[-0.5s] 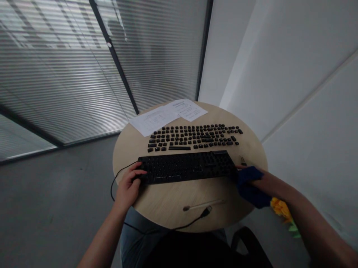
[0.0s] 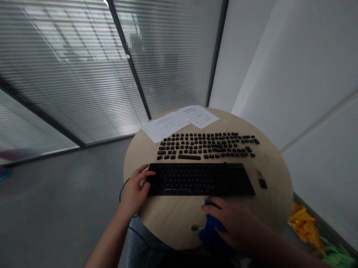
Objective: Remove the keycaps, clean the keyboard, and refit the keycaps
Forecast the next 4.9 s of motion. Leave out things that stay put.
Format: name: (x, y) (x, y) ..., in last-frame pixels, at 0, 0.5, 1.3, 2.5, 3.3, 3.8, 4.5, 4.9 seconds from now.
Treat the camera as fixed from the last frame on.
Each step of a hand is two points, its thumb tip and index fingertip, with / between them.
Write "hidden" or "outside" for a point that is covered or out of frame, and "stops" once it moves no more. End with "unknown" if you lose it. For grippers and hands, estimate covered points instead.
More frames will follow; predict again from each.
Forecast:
blue cleaning cloth: (214, 229) (219, 218) stops
black keycap: (173, 135) (171, 135) (160, 130) (151, 168) (150, 168) (150, 166) hidden hidden
black keycap: (177, 135) (177, 135) (178, 135) (157, 168) (158, 168) (158, 166) hidden hidden
black keycap: (182, 135) (182, 135) (182, 135) (182, 135) (182, 135) (182, 135) (181, 135) (174, 129)
left hand: (147, 182)/(155, 174) (172, 135)/(174, 134) (163, 133)/(164, 133) (151, 170)/(155, 168) (150, 169)/(152, 169) (149, 168)/(151, 170) (180, 137)/(183, 136) (175, 132)/(177, 132)
right hand: (221, 232)/(201, 211) (225, 180)/(217, 175) (178, 135)/(178, 135) (160, 169)/(160, 170) (161, 171)/(160, 172) (162, 168)/(158, 168) (187, 135)/(186, 134) (189, 132)/(188, 132)

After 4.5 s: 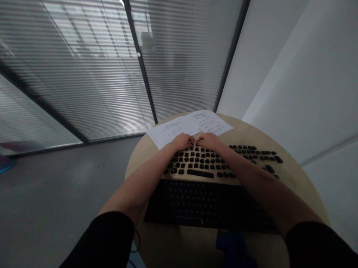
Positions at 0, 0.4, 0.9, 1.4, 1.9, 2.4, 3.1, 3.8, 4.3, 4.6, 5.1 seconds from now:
black keycap: (191, 144) (184, 137) (174, 182) (173, 184) (173, 184) hidden hidden hidden hidden hidden hidden
black keycap: (197, 144) (200, 139) (181, 182) (178, 184) (178, 183) hidden hidden hidden hidden hidden hidden
black keycap: (202, 146) (202, 146) (202, 146) (202, 146) (202, 146) (202, 146) (203, 141) (182, 176) (183, 183) (185, 184) (181, 185)
black keycap: (207, 146) (207, 146) (207, 146) (207, 146) (207, 146) (207, 146) (207, 142) (194, 177) (189, 183) (190, 183) (187, 185)
left hand: (191, 146)/(193, 144) (185, 141)/(187, 140) (174, 186)/(176, 186) (172, 187)/(175, 184) (173, 186)/(174, 187) (174, 180)/(176, 181) (201, 144)/(202, 143) (180, 175)/(184, 176) (180, 185)/(185, 187) (182, 187)/(186, 187) (180, 189)/(183, 188)
right hand: (198, 144)/(197, 143) (201, 141)/(199, 141) (185, 186)/(180, 186) (180, 185)/(177, 185) (179, 185)/(179, 188) (200, 159)/(196, 158) (207, 144)/(205, 143) (198, 177)/(195, 177) (191, 186)/(188, 187) (191, 187)/(188, 189) (191, 187)/(187, 190)

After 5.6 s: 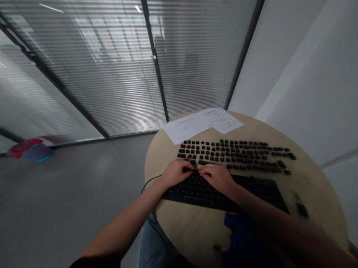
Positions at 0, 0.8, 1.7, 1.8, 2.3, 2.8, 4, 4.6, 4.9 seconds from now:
black keycap: (222, 141) (222, 141) (222, 141) (222, 141) (222, 141) (222, 141) (220, 135) (204, 169) (204, 171)
black keycap: (227, 141) (227, 141) (227, 141) (227, 141) (227, 141) (227, 141) (227, 137) (208, 171) (208, 172)
left hand: (190, 173)/(194, 171) (191, 173)/(195, 171) (193, 172)/(194, 171) (193, 172)/(194, 171) (193, 172)/(194, 171) (194, 171)/(193, 171) (218, 138)/(220, 139) (204, 171)/(206, 171) (204, 172)/(205, 172)
right hand: (201, 174)/(198, 175) (201, 173)/(198, 174) (201, 173)/(197, 174) (200, 173)/(197, 174) (200, 173)/(197, 174) (200, 174)/(197, 174) (228, 139)/(226, 139) (211, 171)/(207, 172) (210, 173)/(208, 175)

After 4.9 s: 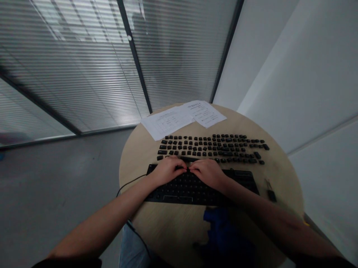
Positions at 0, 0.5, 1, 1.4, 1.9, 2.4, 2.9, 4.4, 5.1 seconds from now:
black keycap: (190, 170) (190, 171) (198, 170) hidden hidden hidden hidden hidden hidden
black keycap: (214, 136) (214, 136) (214, 136) (214, 136) (214, 136) (214, 136) (213, 130) (195, 172) hidden
black keycap: (219, 136) (219, 136) (219, 136) (219, 136) (219, 136) (219, 136) (220, 130) (201, 173) hidden
black keycap: (223, 136) (223, 136) (223, 136) (223, 136) (223, 136) (223, 136) (223, 136) (223, 136) (217, 129)
left hand: (185, 170)/(186, 170) (184, 170)/(185, 172) (184, 171)/(185, 174) (185, 171)/(185, 172) (185, 171)/(184, 172) (188, 170)/(187, 171) (212, 132)/(214, 132) (193, 173)/(195, 175) (218, 130)/(218, 131)
right hand: (191, 171)/(189, 173) (192, 172)/(189, 173) (200, 171)/(196, 172) (218, 172)/(213, 173) (226, 186)/(221, 187) (229, 175)/(224, 176) (220, 132)/(219, 132) (202, 174)/(201, 176) (234, 130)/(231, 130)

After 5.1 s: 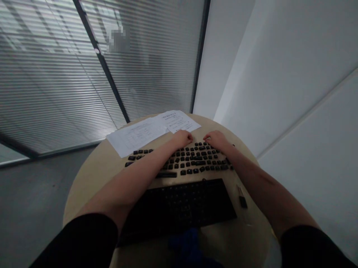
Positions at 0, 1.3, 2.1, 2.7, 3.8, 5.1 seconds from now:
black keycap: (190, 140) (178, 189) (178, 188) (171, 189) hidden hidden
black keycap: (205, 140) (183, 188) (182, 188) (183, 188) hidden hidden
black keycap: (205, 145) (205, 145) (205, 145) (205, 145) (201, 138) (189, 184)
black keycap: (210, 145) (210, 145) (210, 145) (210, 145) (213, 139) (196, 185)
left hand: (190, 141)/(191, 141) (176, 189)/(178, 189) (175, 189)/(177, 191) (170, 190)/(174, 190) (199, 139)/(200, 139) (187, 187)/(189, 188)
right hand: (206, 140)/(204, 139) (184, 189)/(182, 190) (183, 189)/(181, 191) (184, 189)/(182, 192) (215, 139)/(212, 138) (198, 186)/(192, 186)

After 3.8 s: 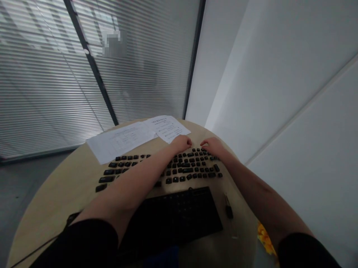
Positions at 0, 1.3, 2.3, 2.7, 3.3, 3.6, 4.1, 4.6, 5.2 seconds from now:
black keycap: (191, 144) (175, 194) hidden hidden hidden hidden hidden hidden hidden
black keycap: (202, 146) (182, 195) hidden hidden hidden hidden hidden hidden hidden
black keycap: (203, 151) (203, 151) (203, 151) (198, 147) (201, 146) (199, 142) (184, 191) (184, 192) hidden
black keycap: (206, 151) (206, 151) (206, 151) (208, 145) (207, 146) (205, 149) (192, 188) (189, 192) hidden
left hand: (188, 146)/(190, 146) (173, 196)/(175, 198) (171, 198)/(169, 203) (197, 149)/(197, 150) (204, 148)/(201, 147) (202, 145)/(199, 144) (182, 197)/(182, 196) (184, 195)/(182, 195) (140, 163)/(141, 161)
right hand: (204, 146)/(202, 145) (184, 195)/(178, 196) (211, 151)/(209, 150) (209, 147)/(207, 146) (209, 148)/(206, 146) (209, 148)/(206, 148) (195, 192)/(192, 191) (192, 195)/(193, 194) (184, 184)/(181, 180)

